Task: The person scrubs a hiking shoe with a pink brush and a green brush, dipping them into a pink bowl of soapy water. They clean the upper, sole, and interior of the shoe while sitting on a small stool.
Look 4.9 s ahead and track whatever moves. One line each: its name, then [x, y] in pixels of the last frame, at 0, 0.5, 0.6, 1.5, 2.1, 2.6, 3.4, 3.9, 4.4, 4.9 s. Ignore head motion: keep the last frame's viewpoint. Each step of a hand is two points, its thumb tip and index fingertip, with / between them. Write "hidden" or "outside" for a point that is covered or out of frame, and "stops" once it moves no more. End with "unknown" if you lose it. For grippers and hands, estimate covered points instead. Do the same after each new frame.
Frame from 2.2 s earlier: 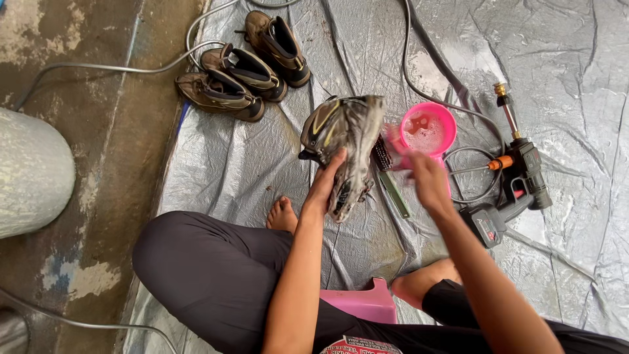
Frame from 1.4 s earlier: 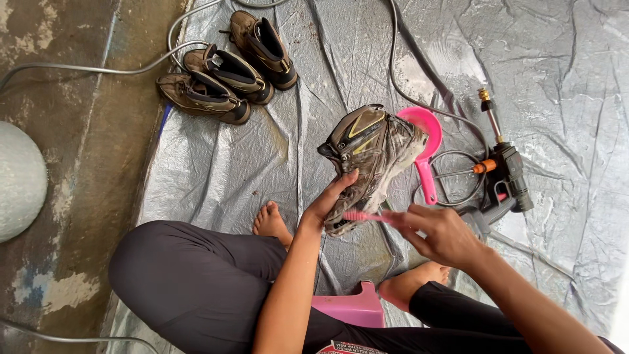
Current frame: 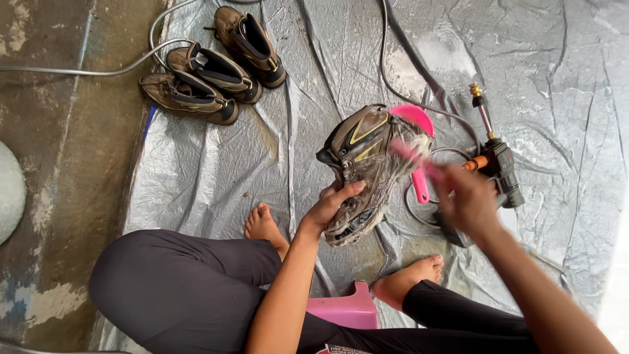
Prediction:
soapy brown hiking shoe: [370, 167] [390, 181] [394, 185] [352, 195] [352, 192] [359, 172] [369, 162] stops
pink toothbrush: [421, 162] [456, 137] [463, 138] [369, 147] [414, 135] [425, 136] [386, 178] [388, 172] [381, 176] [363, 187]
left hand: [362, 183]/[358, 168] [390, 199]/[384, 172] [389, 196]/[385, 174] [356, 213]/[334, 197] [352, 197]/[349, 202] [354, 185]/[349, 178] [351, 172]/[357, 162] [346, 173]/[354, 161] [347, 169]/[355, 159] [344, 158]/[357, 155]
right hand: [430, 177]/[431, 178] [424, 156]/[439, 139] [421, 152]/[427, 154] [343, 160]/[345, 158] [417, 139]/[414, 136] [431, 146]/[428, 139] [394, 192]/[392, 182] [394, 185]/[391, 176] [388, 190]/[385, 179] [368, 195]/[365, 189]

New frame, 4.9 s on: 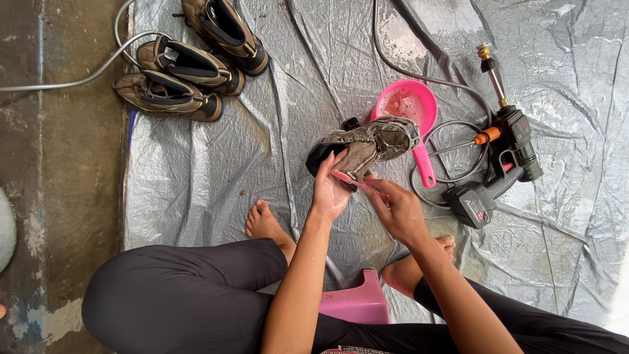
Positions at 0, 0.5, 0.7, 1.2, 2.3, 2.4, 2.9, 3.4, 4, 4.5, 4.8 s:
pink toothbrush: [358, 184] [376, 173] [370, 174] [363, 172] [365, 170] [365, 169] [387, 160] [371, 164] [384, 161] [368, 173] [387, 164]
left hand: [336, 151]/[351, 145] [335, 161]/[346, 151] [334, 159]/[344, 148] [331, 155]/[346, 149] [341, 158]/[348, 146] [346, 162]/[350, 148] [343, 167]/[352, 147] [338, 163]/[346, 146] [330, 157]/[340, 142] [345, 147]/[350, 150] [355, 143]/[343, 145]
right hand: [364, 192]/[361, 185] [383, 180]/[383, 174] [383, 183]/[381, 175] [371, 180]/[368, 173] [377, 180]/[374, 176] [375, 179]/[373, 174] [393, 167]/[393, 167] [377, 175]/[376, 169] [388, 169]/[388, 166] [376, 180]/[377, 176] [394, 171]/[396, 171]

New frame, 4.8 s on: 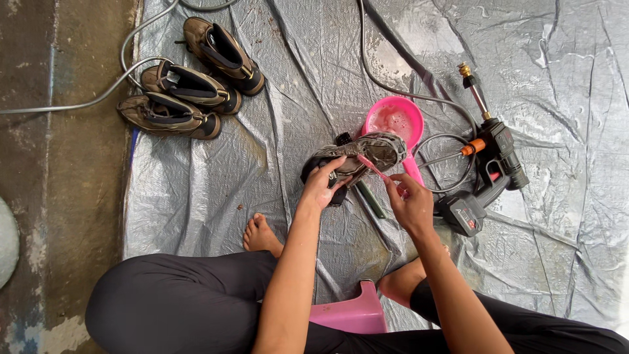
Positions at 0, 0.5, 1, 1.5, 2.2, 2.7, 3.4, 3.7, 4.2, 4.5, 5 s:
soapy brown hiking shoe: [354, 159] [355, 159] [355, 158] [356, 156] [324, 168] [325, 166] stops
pink toothbrush: [378, 173] [370, 175] [381, 174] [360, 177] [397, 143] [338, 182] [333, 183] [342, 181] [338, 182] [328, 182] [346, 176]
left hand: [347, 154]/[337, 157] [345, 159]/[342, 160] [345, 160]/[344, 160] [340, 155]/[340, 159] [317, 167]/[319, 172] [323, 166]/[324, 169] [320, 156]/[321, 162] [319, 156]/[320, 162] [320, 158]/[320, 164] [317, 155]/[321, 155] [319, 155]/[324, 152]
right hand: [385, 180]/[387, 179] [372, 183]/[375, 184] [382, 181]/[385, 184] [364, 186]/[367, 187] [401, 152]/[399, 147] [347, 194]/[344, 187] [339, 195]/[339, 191] [346, 193]/[343, 195] [342, 195]/[340, 193] [335, 198]/[333, 195] [348, 190]/[347, 187]

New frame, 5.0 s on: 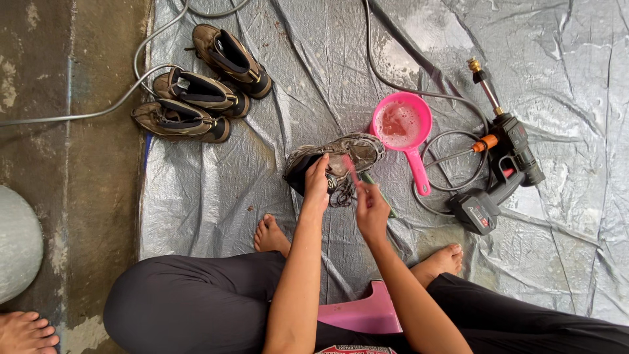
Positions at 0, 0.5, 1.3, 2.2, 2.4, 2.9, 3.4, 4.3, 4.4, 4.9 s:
soapy brown hiking shoe: [332, 162] [331, 162] [330, 163] [330, 164] [330, 163] [332, 163] [332, 160] [338, 182] [341, 177] [340, 164]
pink toothbrush: [355, 176] [355, 176] [354, 171] [339, 176] [353, 175] [356, 173] [339, 181] [357, 182] [364, 179] [404, 140]
left hand: [328, 155]/[333, 153] [329, 155]/[333, 153] [330, 154]/[333, 154] [326, 152]/[329, 156] [330, 153]/[332, 159] [328, 151]/[332, 155] [324, 146]/[329, 154] [333, 166]/[321, 176] [345, 169]/[335, 177] [340, 163]/[332, 170]
right hand: [357, 190]/[356, 187] [358, 188]/[357, 186] [360, 188]/[359, 185] [344, 190]/[344, 186] [359, 187]/[359, 184] [360, 187]/[361, 183] [344, 193]/[343, 189] [363, 192]/[363, 186] [371, 189]/[373, 184] [410, 150]/[407, 144]

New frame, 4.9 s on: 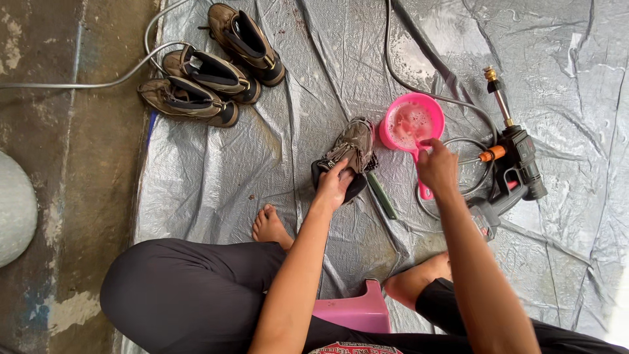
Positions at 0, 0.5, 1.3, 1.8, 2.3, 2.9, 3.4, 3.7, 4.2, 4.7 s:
pink toothbrush: [415, 142] [366, 159] [371, 168] [370, 172] [370, 170] [369, 166] [369, 168] [369, 183] [365, 181] [364, 178]
right hand: [419, 151]/[417, 146] [376, 171]/[374, 165] [378, 178]/[376, 174] [374, 183]/[371, 181] [378, 181]/[377, 177] [373, 173]/[372, 171] [374, 176]/[373, 173] [377, 190]/[375, 187] [369, 189]/[367, 187] [367, 187]/[365, 185]

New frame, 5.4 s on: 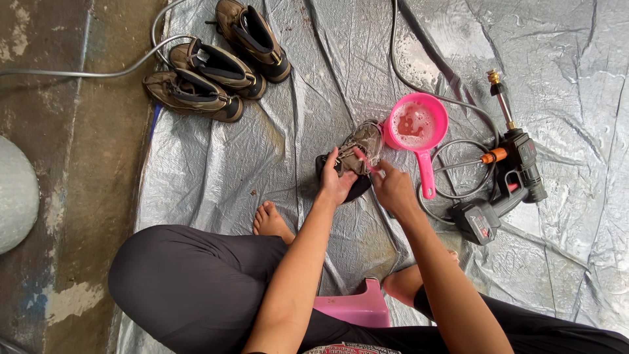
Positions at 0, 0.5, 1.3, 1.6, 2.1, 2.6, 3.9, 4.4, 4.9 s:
pink toothbrush: [369, 165] [359, 171] [358, 172] [377, 162] [369, 165] [361, 171] [368, 163] [366, 166] [421, 139]
left hand: [336, 148]/[352, 153] [329, 147]/[355, 153] [331, 150]/[357, 154] [332, 149]/[357, 151] [336, 154]/[352, 154] [337, 156]/[342, 158] [345, 154]/[346, 159] [344, 151]/[345, 155] [361, 157]/[348, 163]
right hand: [374, 175]/[372, 172] [367, 179]/[366, 175] [368, 181]/[365, 176] [381, 174]/[379, 168] [378, 176]/[374, 171] [374, 181]/[369, 176] [378, 176]/[376, 171] [377, 179]/[374, 174] [420, 150]/[419, 143]

